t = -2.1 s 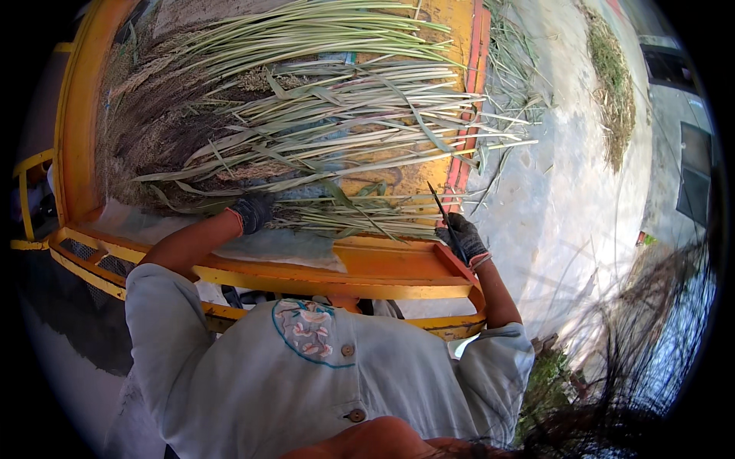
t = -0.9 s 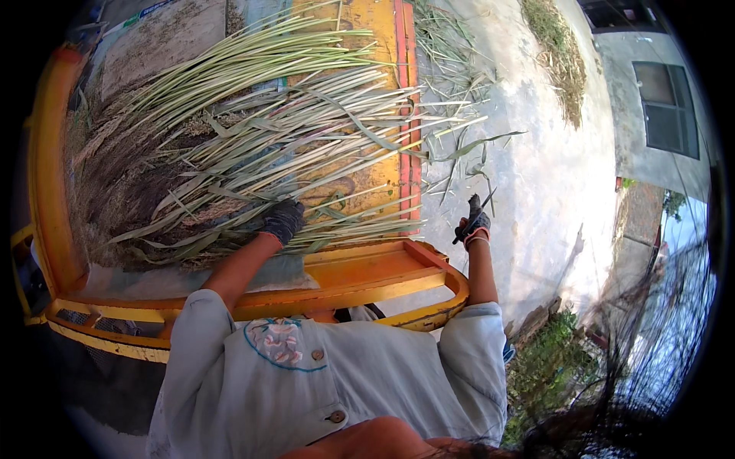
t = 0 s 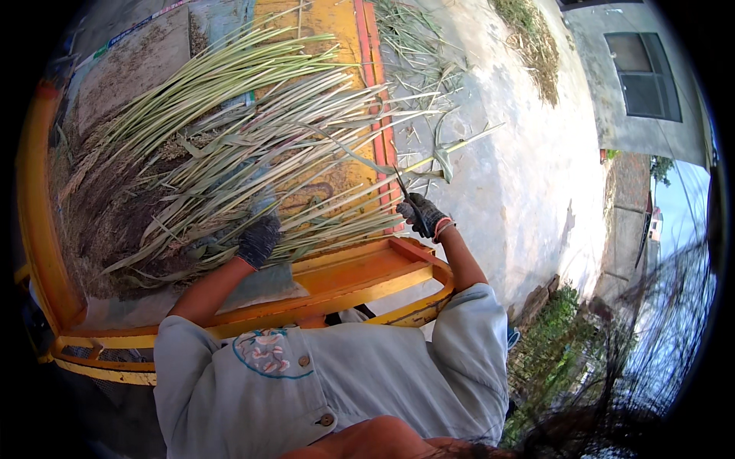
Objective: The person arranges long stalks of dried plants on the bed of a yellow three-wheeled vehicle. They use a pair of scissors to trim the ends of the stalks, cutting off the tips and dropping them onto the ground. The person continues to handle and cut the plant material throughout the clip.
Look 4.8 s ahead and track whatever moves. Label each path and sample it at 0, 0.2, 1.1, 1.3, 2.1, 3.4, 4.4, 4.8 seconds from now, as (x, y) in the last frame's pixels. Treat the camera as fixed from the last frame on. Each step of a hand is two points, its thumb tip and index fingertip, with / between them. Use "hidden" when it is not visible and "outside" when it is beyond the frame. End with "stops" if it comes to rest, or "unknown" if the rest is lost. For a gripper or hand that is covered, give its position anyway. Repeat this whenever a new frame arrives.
black scissors: (412, 205) (412, 205) (446, 195) (413, 197) (411, 204) (430, 199) stops
single long leafy sorghum stalk: (304, 216) (315, 223) (290, 239) hidden hidden hidden hidden hidden
left hand: (280, 233)/(277, 223) (285, 239)/(283, 229) (278, 238)/(277, 226) (259, 201)/(259, 193) (263, 203)/(259, 196) (272, 228)/(264, 214) (269, 212)/(267, 197) (261, 207)/(261, 204)
right hand: (398, 209)/(402, 203) (401, 199)/(400, 203) (434, 191)/(438, 196) (401, 204)/(409, 197) (398, 208)/(405, 205) (416, 194)/(422, 199) stops

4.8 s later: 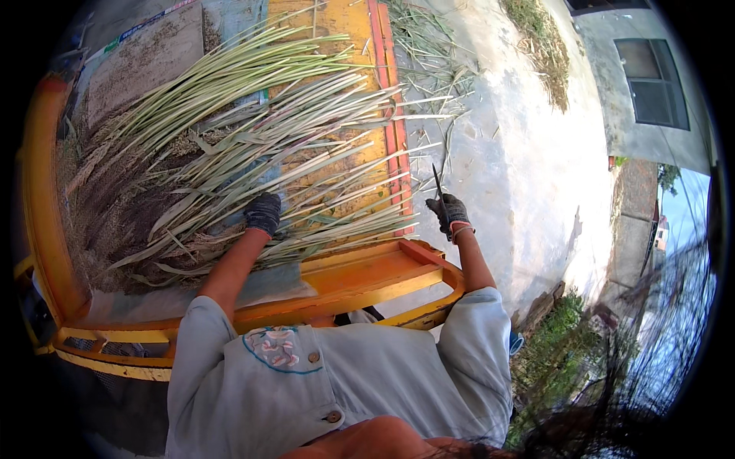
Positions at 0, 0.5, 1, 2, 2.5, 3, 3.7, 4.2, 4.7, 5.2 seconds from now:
black scissors: (442, 203) (440, 203) (440, 204) (430, 207) (428, 207) (369, 204) (345, 193) (350, 196) stops
left hand: (271, 206)/(271, 202) (261, 190)/(259, 184) (259, 192)/(253, 188) (272, 202)/(269, 198) (264, 192)/(263, 188) (264, 199)/(260, 193) (265, 206)/(264, 199) (265, 207)/(266, 200) (267, 213)/(268, 207) (264, 204)/(263, 197)
right hand: (428, 202)/(436, 206) (426, 204)/(433, 204) (426, 205)/(432, 205) (418, 212)/(425, 212) (415, 210)/(422, 208) (358, 221)/(367, 206) (333, 202)/(341, 185) (343, 207)/(352, 201) (340, 208)/(349, 200) (343, 203)/(353, 202)

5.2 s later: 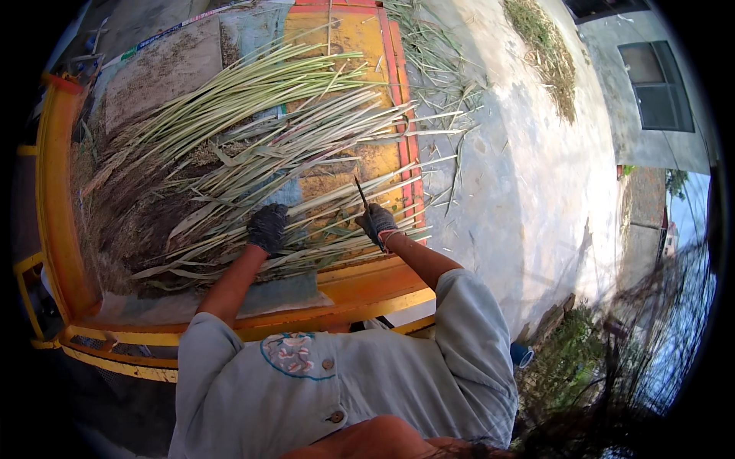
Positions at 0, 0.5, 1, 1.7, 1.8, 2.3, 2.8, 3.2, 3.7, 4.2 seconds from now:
black scissors: (367, 210) (486, 206) (482, 210) (486, 211) (484, 212) (482, 210) (481, 210) (480, 210) (478, 209) (467, 210)
pile of leafy sorghum stalks: (278, 161) (278, 161) (278, 161) (278, 161) (278, 161) (284, 162) (291, 181) (290, 191) (286, 188) (270, 196)
left hand: (283, 216)/(281, 209) (272, 208)/(265, 188) (287, 223)/(283, 211) (268, 234)/(264, 230) (266, 226)/(261, 221) (279, 209)/(274, 197) (264, 184)/(255, 161) (266, 203)/(266, 190) (269, 197)/(262, 164) (207, 231)/(192, 205)
right hand: (360, 216)/(369, 216) (474, 203)/(475, 205) (472, 207)/(474, 206) (472, 208)/(476, 207) (471, 209)/(475, 208) (467, 208)/(473, 207) (464, 209)/(471, 206) (463, 210)/(470, 208) (461, 211)/(468, 208) (449, 204)/(452, 204)

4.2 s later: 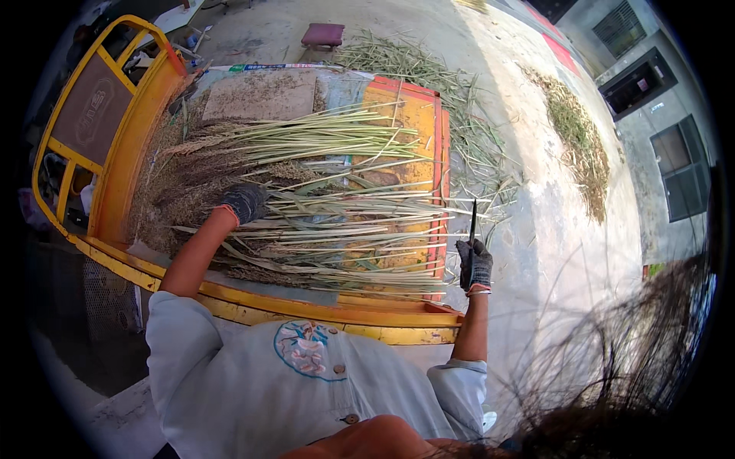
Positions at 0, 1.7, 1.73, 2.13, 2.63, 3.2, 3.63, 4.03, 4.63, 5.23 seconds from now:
black scissors: (471, 244) (409, 175) stops
small bunch of sorghum stalks with seed heads: hidden hidden hidden hidden hidden hidden (324, 283) (325, 288) (317, 263) (283, 198)
left hand: (269, 217)/(263, 196) (228, 246)/(224, 231) (227, 247)/(224, 232) (226, 237)/(223, 220) (230, 231)/(230, 213) (243, 242)/(245, 224) (249, 247)/(252, 229) (253, 260)/(258, 242) (257, 258)/(262, 241) (283, 227)/(289, 221)
right hand: (459, 246)/(462, 248) (400, 168)/(411, 174) (400, 170)/(408, 175) (388, 243)/(396, 242) (353, 275)/(354, 272) (352, 294)/(354, 288) (335, 286)/(335, 278) (333, 296)/(334, 291) (321, 269)/(326, 262) (316, 228)/(315, 219)

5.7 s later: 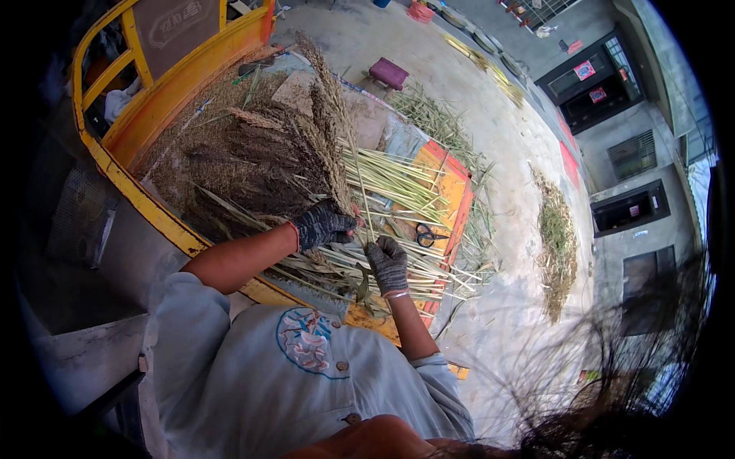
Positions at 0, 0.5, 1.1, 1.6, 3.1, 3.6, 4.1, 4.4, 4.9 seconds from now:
small bunch of sorghum stalks with seed heads: (354, 197) (356, 214) (339, 217) (338, 220) (360, 212) (347, 217) (358, 220) stops
left hand: (352, 220)/(358, 211) (347, 219)/(358, 208) (335, 186)/(338, 181) (334, 191)/(335, 185) (302, 168)/(303, 170) (310, 177)/(314, 180) (321, 180)/(325, 180) (317, 181)/(320, 181) (314, 176)/(318, 176)
right hand: (367, 248)/(370, 246) (370, 257)/(369, 261) (362, 256)/(366, 248) (366, 256)/(361, 257) (388, 245)/(395, 233) (382, 251)/(381, 247) (376, 258)/(376, 254) (374, 259)/(379, 260) (405, 245)/(402, 248)

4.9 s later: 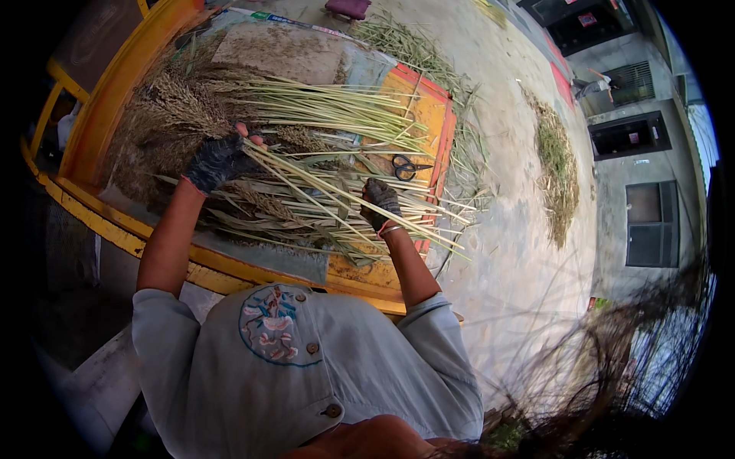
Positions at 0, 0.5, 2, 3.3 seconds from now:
small bunch of sorghum stalks with seed heads: (296, 172) (288, 160) (342, 168) (346, 174)
left hand: (234, 136)/(240, 133) (204, 122)/(208, 120) (226, 130)/(229, 129) (234, 132)/(238, 130)
right hand: (368, 184)/(365, 188) (473, 218)/(474, 216) (444, 201)/(447, 210) (463, 206)/(458, 207)

